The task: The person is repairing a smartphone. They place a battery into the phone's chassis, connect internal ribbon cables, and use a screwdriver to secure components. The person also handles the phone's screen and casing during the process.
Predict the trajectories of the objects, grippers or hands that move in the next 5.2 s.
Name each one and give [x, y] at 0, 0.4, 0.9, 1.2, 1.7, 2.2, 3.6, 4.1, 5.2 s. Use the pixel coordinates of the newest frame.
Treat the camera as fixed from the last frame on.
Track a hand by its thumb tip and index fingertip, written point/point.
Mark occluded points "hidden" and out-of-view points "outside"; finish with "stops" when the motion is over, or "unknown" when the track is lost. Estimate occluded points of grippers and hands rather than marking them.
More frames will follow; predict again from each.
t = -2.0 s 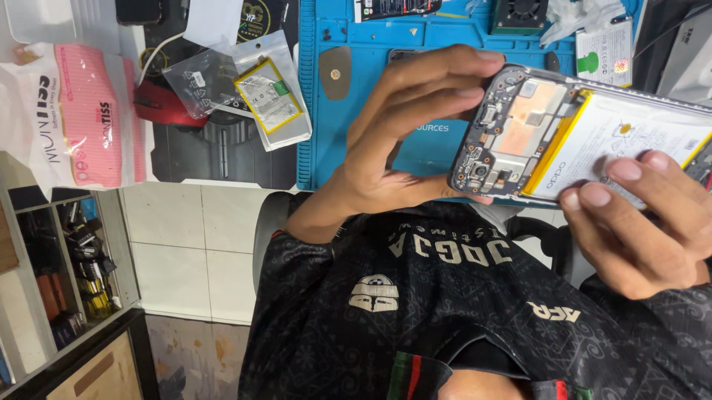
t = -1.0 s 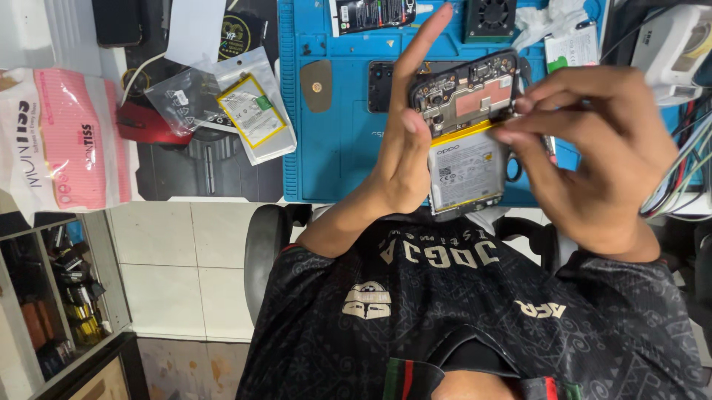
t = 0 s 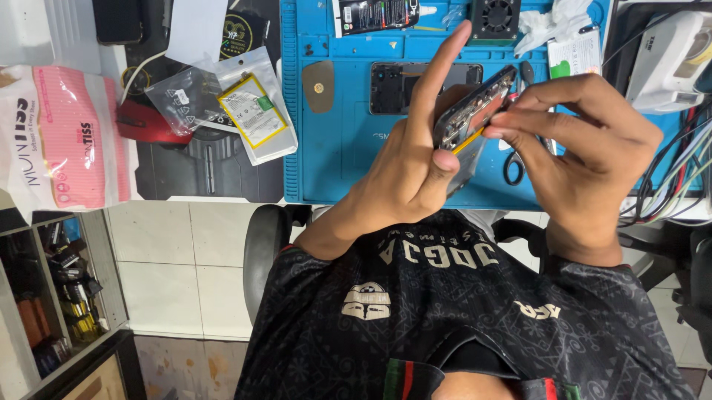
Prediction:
open phone chassis with battery: [467, 139] [471, 135] [464, 135] [462, 135] [462, 137] [460, 137] [435, 129] [443, 135] [476, 152]
silver screwdriver with red cap: [548, 144] [548, 144] [548, 144] [548, 144] [548, 144] [548, 144] [548, 144] [635, 85] [601, 168]
phone motherboard with copper shield: [475, 111] [477, 113] [469, 112] [464, 112] [464, 111] [467, 102] [434, 84] [442, 92] [468, 127]
left hand: [447, 164]/[446, 48] [453, 157]/[441, 54] [445, 160]/[441, 51] [447, 156]/[437, 51] [441, 158]/[427, 46] [429, 134]/[435, 35] [438, 101]/[422, 33] [452, 106]/[440, 45] [482, 141]/[473, 98]
right hand: [489, 125]/[503, 114] [487, 123]/[499, 114] [482, 131]/[485, 120] [488, 135]/[476, 123] [481, 126]/[486, 121] [457, 141]/[468, 125] [538, 119]/[543, 115] [607, 91]/[616, 81] [521, 136]/[590, 144]

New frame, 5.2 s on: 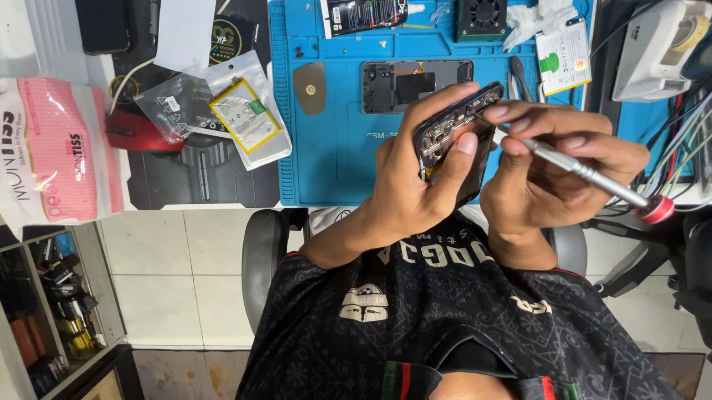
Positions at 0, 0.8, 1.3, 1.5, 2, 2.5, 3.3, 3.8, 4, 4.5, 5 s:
open phone chassis with battery: [465, 150] [466, 156] [457, 160] [445, 161] [431, 164] [432, 163] [433, 160] [429, 159] [425, 158] stops
silver screwdriver with red cap: [576, 168] [580, 142] [533, 91] [489, 78] [469, 85] [481, 81] [489, 70] [497, 50] [494, 46] [491, 49] [489, 43]
phone motherboard with copper shield: [456, 126] [461, 121] [459, 110] [445, 117] [430, 122] [433, 121] [434, 117] [427, 117] [423, 117] stops
left hand: [470, 138]/[459, 96] [471, 132]/[466, 93] [464, 117]/[461, 95] [449, 119]/[450, 99] [432, 123]/[435, 110] [438, 122]/[439, 106] [438, 122]/[439, 106] [434, 118]/[433, 102] [427, 119]/[428, 101] stops
right hand: [509, 132]/[576, 138] [595, 148]/outside [533, 90]/[561, 44] [492, 55]/[499, 18] [479, 69]/[479, 32] [495, 58]/[497, 24] [456, 91]/[517, 21] [457, 77]/[505, 13] [453, 85]/[500, 15] [457, 90]/[503, 11] [459, 97]/[504, 15]

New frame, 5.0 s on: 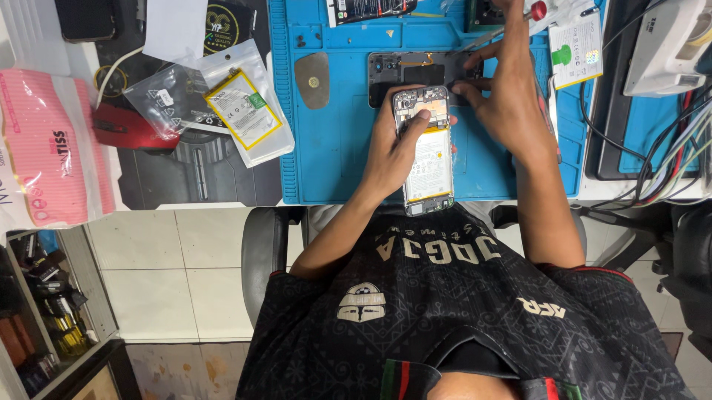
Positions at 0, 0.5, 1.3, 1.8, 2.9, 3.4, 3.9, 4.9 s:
open phone chassis with battery: [424, 151] [433, 156] [451, 143] [449, 136] [441, 161] [419, 142] [438, 154] [450, 151]
silver screwdriver with red cap: [495, 33] [568, 59] [523, 96] [507, 74] [578, 66] [529, 102] [541, 113] [534, 111]
phone motherboard with copper shield: [422, 109] [435, 115] [453, 135] [449, 131] [441, 122] [416, 100] [439, 120] [452, 143]
left hand: [427, 111]/[427, 93] [420, 124]/[447, 86] [447, 157]/[462, 102] [452, 144]/[458, 96] [443, 142]/[458, 82] [422, 117]/[428, 66] [447, 136]/[454, 84] [465, 156]/[466, 106]
right hand: [461, 89]/[512, 3] [526, 81]/[514, 78] [479, 115]/[493, 112] [474, 104]/[486, 93] [549, 88]/[544, 86] [504, 125]/[518, 98] [506, 121]/[522, 113] [487, 110]/[507, 107]

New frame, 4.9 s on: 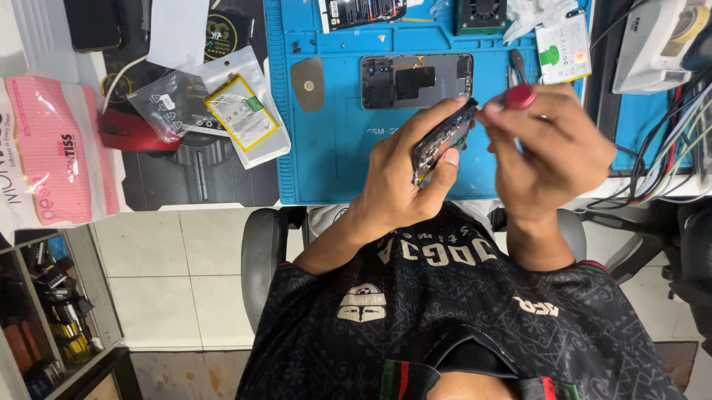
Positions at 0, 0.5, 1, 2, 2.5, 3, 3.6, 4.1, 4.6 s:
open phone chassis with battery: [442, 147] [447, 152] [448, 150] [448, 145] [445, 156] [444, 162] [440, 158] [438, 158] [435, 155]
silver screwdriver with red cap: [520, 106] [517, 91] [521, 103] [520, 102] [523, 102] [501, 97] [516, 99] [498, 91] [480, 82]
left hand: [457, 151]/[455, 103] [463, 149]/[466, 105] [458, 148]/[466, 91] [468, 148]/[465, 99] [420, 130]/[466, 96] [420, 130]/[464, 109] [417, 116]/[457, 98] [417, 115]/[453, 103] [421, 119]/[450, 97]
right hand: [475, 106]/[494, 102] [499, 107]/[498, 93] [490, 118]/[492, 102] [485, 114]/[493, 104] [482, 110]/[483, 104] [477, 131]/[469, 105] [472, 116]/[476, 98] [463, 114]/[462, 102] [449, 129]/[453, 107]

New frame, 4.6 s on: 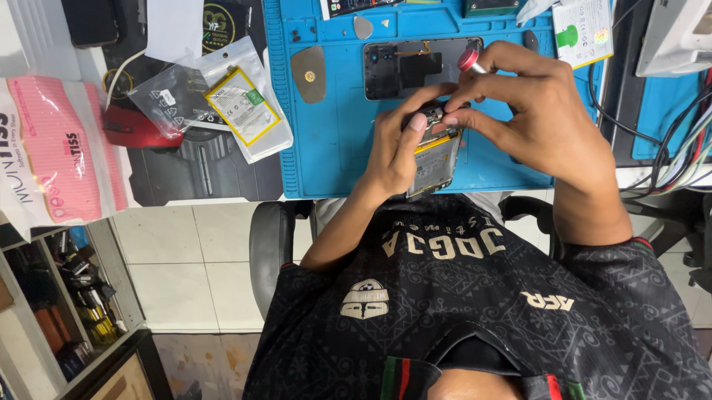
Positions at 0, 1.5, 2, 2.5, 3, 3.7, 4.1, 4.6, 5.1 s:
open phone chassis with battery: [435, 149] [449, 144] [448, 145] [444, 142] [438, 157] [439, 160] [442, 160] stops
silver screwdriver with red cap: [481, 71] [509, 92] [504, 99] [499, 97] [511, 93] [514, 89] [516, 93] stops
phone motherboard with copper shield: [435, 123] [453, 144] [451, 144] [444, 133] [437, 124] [442, 124] [445, 126] stops
left hand: [419, 112]/[451, 87] [455, 153]/[464, 104] [450, 152]/[461, 105] [431, 139]/[448, 90] [408, 124]/[438, 70] [444, 146]/[429, 69] [456, 144]/[432, 68] [459, 143]/[439, 69] [455, 143]/[442, 70]
right hand: [448, 122]/[452, 99] [465, 157]/[471, 124] [462, 159]/[468, 130] [462, 140]/[467, 117] [463, 117]/[473, 97] [468, 109]/[476, 94] [475, 112]/[481, 101] stops

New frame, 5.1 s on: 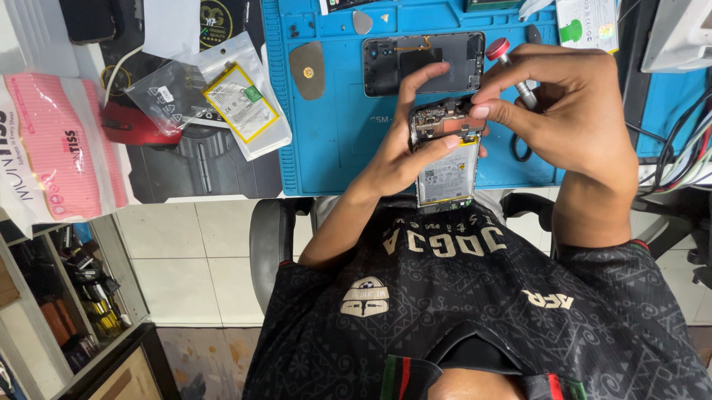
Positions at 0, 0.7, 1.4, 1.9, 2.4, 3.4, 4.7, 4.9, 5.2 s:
open phone chassis with battery: [446, 156] [443, 153] [443, 156] [440, 157] [437, 165] [442, 184] stops
silver screwdriver with red cap: [522, 89] [528, 91] [530, 85] [523, 93] [512, 103] [509, 121] stops
phone motherboard with copper shield: [449, 121] [453, 116] [455, 112] [449, 122] [446, 133] [449, 150] stops
left hand: [455, 141]/[443, 66] [464, 137]/[455, 70] [465, 142]/[457, 76] [465, 146]/[458, 77] [444, 160]/[450, 83] [452, 173]/[460, 118] [425, 136]/[466, 123] [423, 137]/[459, 124] [427, 135]/[458, 136]
right hand: [478, 107]/[484, 96] [479, 105]/[487, 85] [482, 101]/[489, 84] [477, 108]/[484, 93] [469, 116]/[473, 105] [471, 136]/[476, 125] [469, 141]/[475, 130] [470, 143]/[476, 133] [474, 147]/[474, 125]

